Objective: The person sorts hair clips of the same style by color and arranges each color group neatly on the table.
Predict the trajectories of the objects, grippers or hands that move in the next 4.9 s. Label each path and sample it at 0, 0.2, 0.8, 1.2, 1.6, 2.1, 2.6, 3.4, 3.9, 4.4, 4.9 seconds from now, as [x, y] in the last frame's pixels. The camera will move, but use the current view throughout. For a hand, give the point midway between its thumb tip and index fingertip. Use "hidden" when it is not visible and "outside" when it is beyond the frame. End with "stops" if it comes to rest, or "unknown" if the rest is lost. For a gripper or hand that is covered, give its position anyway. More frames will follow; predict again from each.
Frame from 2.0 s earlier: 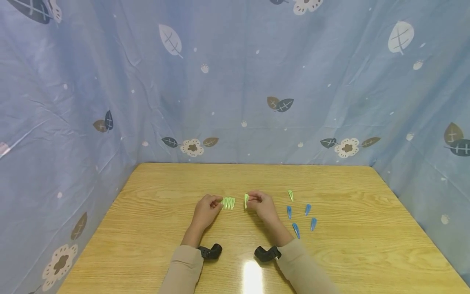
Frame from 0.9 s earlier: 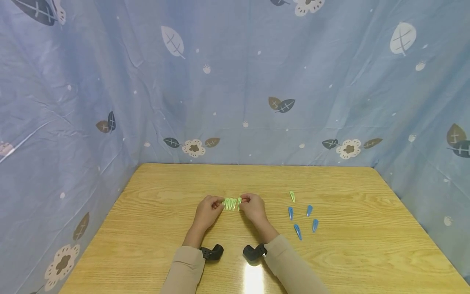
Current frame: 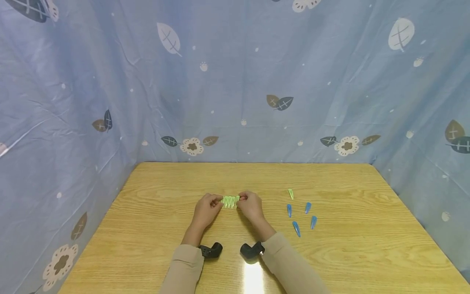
right hand: [239, 201] [239, 200] [239, 200] [240, 198] [254, 195] [284, 191] [297, 190] [295, 192] stops

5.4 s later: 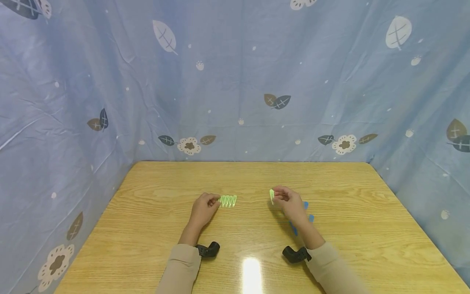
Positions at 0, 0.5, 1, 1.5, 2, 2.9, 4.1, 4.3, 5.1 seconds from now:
light green hair clip: [272, 195] [250, 200] [242, 200] [239, 199] stops
left hand: [221, 201] [221, 201] [221, 201] [221, 201] [221, 201] [220, 199] [281, 204] [288, 206] [290, 207]
right hand: [273, 195] [251, 201] [244, 201] [242, 199] [241, 200] [245, 198] [316, 214] [318, 216] [316, 219]

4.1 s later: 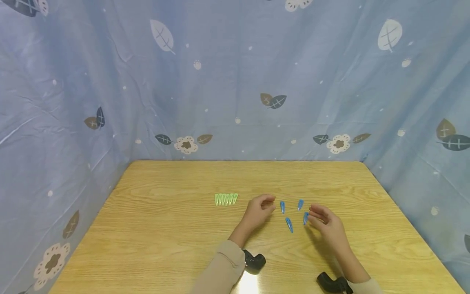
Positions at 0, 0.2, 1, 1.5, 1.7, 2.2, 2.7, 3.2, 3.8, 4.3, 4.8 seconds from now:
blue hair clip: [283, 207] [283, 207] [283, 206] [282, 204] [281, 203] [280, 203] [279, 201] [269, 201] [245, 206] [221, 208] [215, 210]
left hand: [277, 203] [284, 204] [286, 205] [286, 206] [284, 205] [282, 204] [282, 202] [272, 203] [246, 208] [221, 210] [217, 211]

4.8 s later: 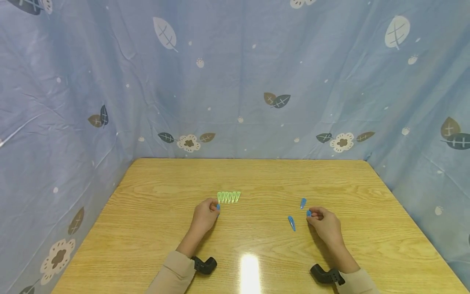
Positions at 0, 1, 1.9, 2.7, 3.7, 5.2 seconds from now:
blue hair clip: [309, 214] [309, 214] [308, 213] [264, 210] [225, 211] [223, 211]
right hand: [312, 217] [312, 216] [311, 214] [265, 210] [226, 210] [242, 213]

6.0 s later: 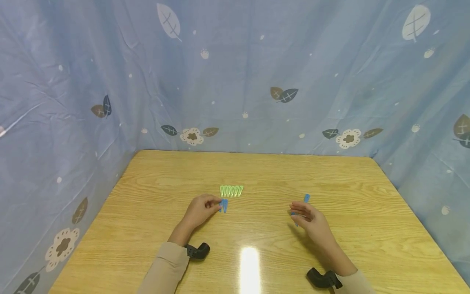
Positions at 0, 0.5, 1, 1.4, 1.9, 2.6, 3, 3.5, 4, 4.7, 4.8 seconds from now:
blue hair clip: [295, 217] [295, 217] [295, 216] [295, 213] [290, 209] [256, 208] [240, 207] [230, 206] stops
right hand: [293, 211] [298, 215] [297, 215] [297, 212] [293, 208] [258, 208] [241, 206] [231, 206] [231, 207] [239, 201] [244, 199]

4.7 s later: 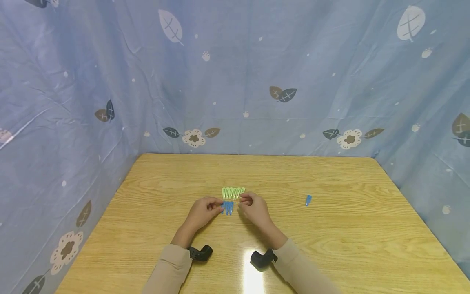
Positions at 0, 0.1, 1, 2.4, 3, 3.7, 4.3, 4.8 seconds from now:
blue hair clip: [308, 200] [308, 200] hidden [309, 199] [311, 199] [305, 195] [288, 194] [259, 201]
right hand: [241, 201] [246, 199] [301, 194] [312, 199] [313, 201] [308, 195] [290, 195] [260, 201]

